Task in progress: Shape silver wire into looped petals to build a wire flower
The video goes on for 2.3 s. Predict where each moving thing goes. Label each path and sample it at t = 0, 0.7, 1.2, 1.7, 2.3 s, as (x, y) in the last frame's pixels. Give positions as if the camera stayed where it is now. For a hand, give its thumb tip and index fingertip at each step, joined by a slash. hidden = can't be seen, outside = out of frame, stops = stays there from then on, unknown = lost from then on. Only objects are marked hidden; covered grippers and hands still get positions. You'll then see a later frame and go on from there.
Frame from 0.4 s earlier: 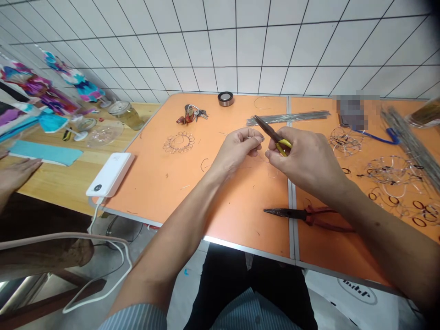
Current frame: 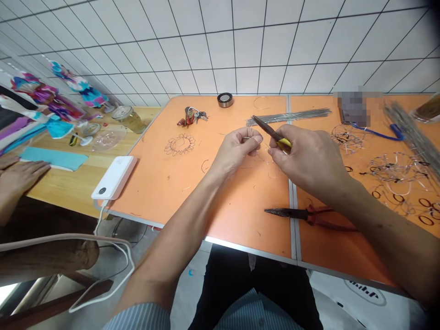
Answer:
yellow-handled needle-nose pliers: (280, 140) (276, 142) (279, 142) (293, 142) (290, 138)
silver wire flower with looped petals: (263, 156) (264, 156) (265, 154) (271, 153) (273, 155)
right hand: (277, 148)/(273, 148) (276, 143)/(276, 146) (277, 143)/(274, 145) (280, 141)/(290, 149) (288, 135)/(299, 146)

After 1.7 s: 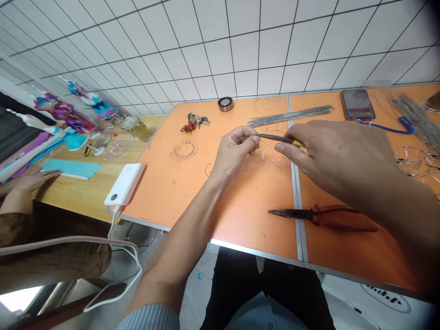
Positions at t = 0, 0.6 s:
right hand: (279, 142)/(290, 149) (287, 136)/(299, 146)

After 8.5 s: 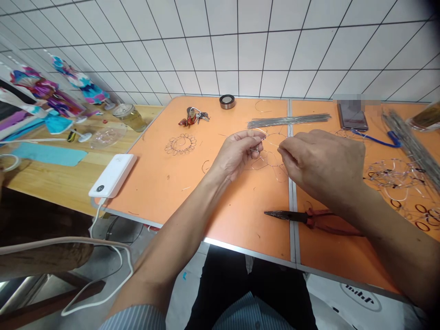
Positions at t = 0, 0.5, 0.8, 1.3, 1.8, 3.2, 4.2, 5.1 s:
silver wire flower with looped petals: (267, 155) (270, 167) (277, 177) (275, 181) (279, 184) (283, 186) (278, 175) (276, 177)
left hand: (263, 138)/(263, 138) (269, 142)/(262, 148) (272, 150)/(265, 156) (275, 156)/(267, 162) (281, 158)/(266, 166) (273, 162)/(270, 165) (269, 151)/(263, 155) (277, 155)/(273, 157)
right hand: (292, 149)/(290, 161) (289, 142)/(285, 156) (284, 141)/(283, 150) (275, 149)/(273, 158) (275, 151)/(275, 161) (277, 147)/(277, 153) (298, 138)/(278, 142) (284, 142)/(279, 152)

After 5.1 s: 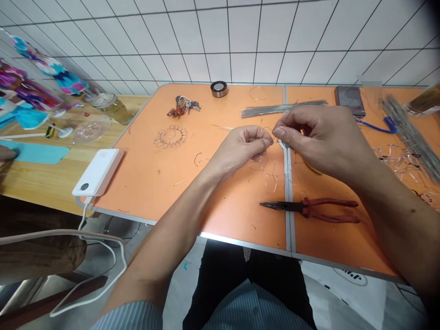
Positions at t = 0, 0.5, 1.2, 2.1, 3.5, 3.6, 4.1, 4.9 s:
yellow-handled needle-nose pliers: (309, 166) (309, 166) hidden (305, 155) (294, 120) (295, 120) (301, 117) (307, 130)
silver wire flower with looped petals: (271, 168) (271, 168) (272, 173) (273, 160) (268, 159) (268, 160) (269, 156) (266, 153)
left hand: (272, 145)/(268, 147) (279, 143)/(272, 146) (292, 140)/(271, 143) (277, 125)/(255, 135) (270, 122)/(255, 131) (271, 122)/(255, 131) (272, 123)/(256, 132) (270, 120)/(254, 129)
right hand: (279, 130)/(274, 141) (269, 127)/(279, 137) (272, 127)/(279, 139) (311, 164)/(315, 164) (283, 133)/(283, 130) (282, 133)/(282, 130) (284, 119)/(281, 123) (293, 130)/(291, 135)

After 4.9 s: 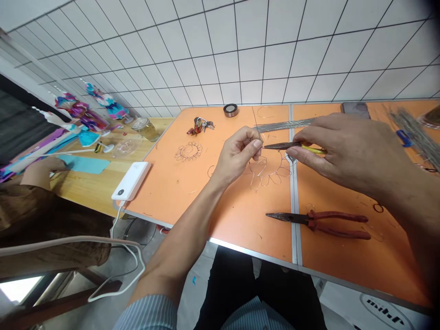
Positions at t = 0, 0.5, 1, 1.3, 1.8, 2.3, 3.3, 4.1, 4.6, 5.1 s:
yellow-handled needle-nose pliers: (304, 147) (303, 148) (304, 150) (305, 151) (305, 152) (307, 149) (320, 137) (299, 140) (303, 144) (298, 156)
silver wire flower with looped petals: (268, 167) (268, 167) (268, 169) (269, 169) (269, 171) (268, 169) (267, 161) (277, 174) (270, 159) (264, 162)
left hand: (268, 140)/(257, 146) (269, 142)/(258, 148) (269, 143)/(258, 150) (270, 145)/(259, 150) (272, 144)/(260, 151) (268, 144)/(258, 150) (267, 139)/(256, 147) (286, 150)/(272, 149) (266, 143)/(264, 141) (262, 131)/(259, 142)
right hand: (291, 147)/(292, 150) (290, 148)/(293, 150) (289, 148)/(293, 154) (291, 149)/(292, 155) (287, 151)/(302, 157) (293, 147)/(300, 152) (299, 142)/(303, 142) (277, 137)/(278, 145) (281, 141)/(273, 143) (282, 151)/(268, 158)

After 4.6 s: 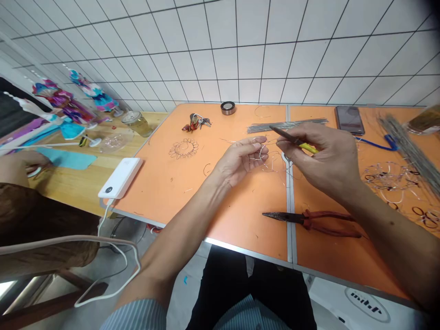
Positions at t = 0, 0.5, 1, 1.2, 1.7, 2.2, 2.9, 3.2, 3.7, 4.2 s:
yellow-handled needle-nose pliers: (302, 144) (297, 156) (282, 176) (296, 164) (308, 163) hidden hidden hidden hidden hidden
silver wire flower with looped petals: (268, 159) (263, 161) (262, 154) (259, 152) (243, 143) (257, 147) (263, 164) (264, 163) (264, 165) (260, 162)
left hand: (265, 143)/(263, 140) (262, 130)/(258, 142) (263, 139)/(257, 139) (251, 133)/(246, 132) (239, 126)/(234, 125) (255, 135)/(250, 133) (262, 135)/(260, 141) (264, 142)/(260, 144) (264, 146)/(258, 145) (258, 141)/(251, 141)
right hand: (281, 141)/(272, 143) (281, 151)/(268, 158) (279, 159)/(267, 167) (293, 147)/(280, 151) (303, 160)/(312, 170) (282, 158)/(281, 157) (273, 164)/(272, 170) (276, 164)/(273, 170) (278, 163)/(276, 169) (280, 162)/(277, 162)

